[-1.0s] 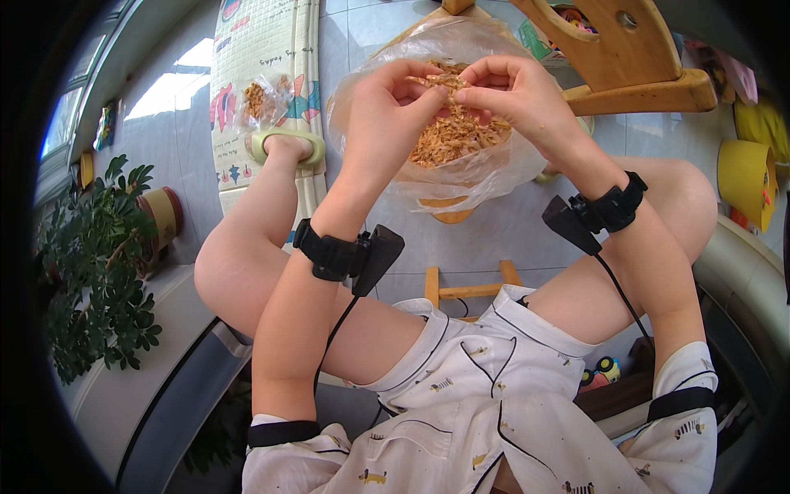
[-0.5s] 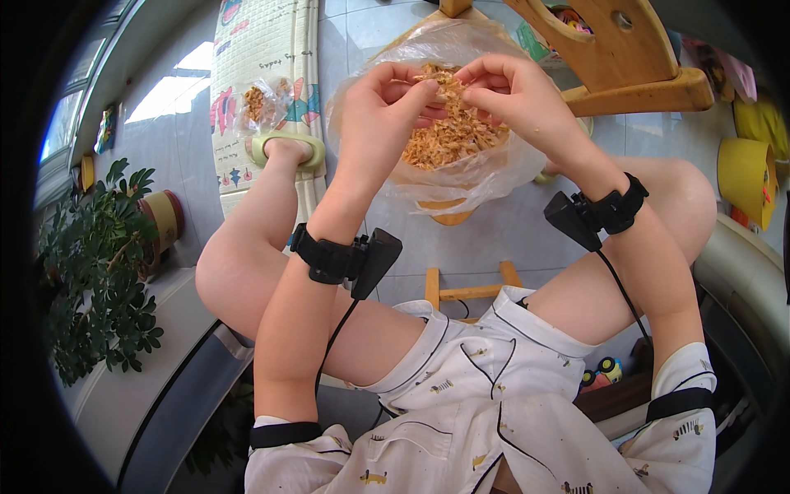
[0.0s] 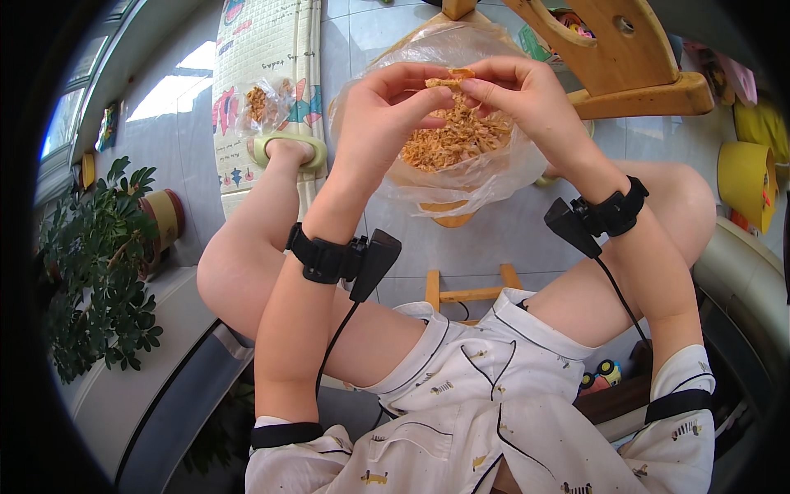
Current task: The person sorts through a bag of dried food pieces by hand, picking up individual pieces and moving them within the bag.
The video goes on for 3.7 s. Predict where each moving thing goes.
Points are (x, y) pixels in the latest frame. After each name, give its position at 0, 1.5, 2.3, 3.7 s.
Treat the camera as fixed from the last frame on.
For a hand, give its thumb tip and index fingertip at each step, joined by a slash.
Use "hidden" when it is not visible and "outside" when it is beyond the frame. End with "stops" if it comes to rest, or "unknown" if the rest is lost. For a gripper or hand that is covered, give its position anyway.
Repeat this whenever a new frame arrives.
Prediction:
small dried shrimp piece: (448, 82) (454, 89) (446, 110) (456, 92)
left hand: (440, 85)/(442, 75) (440, 88)/(445, 92) (434, 98)/(432, 96) (448, 102)/(447, 92)
right hand: (470, 88)/(460, 77) (463, 97)/(471, 98) (458, 112)/(468, 112) (461, 94)/(459, 103)

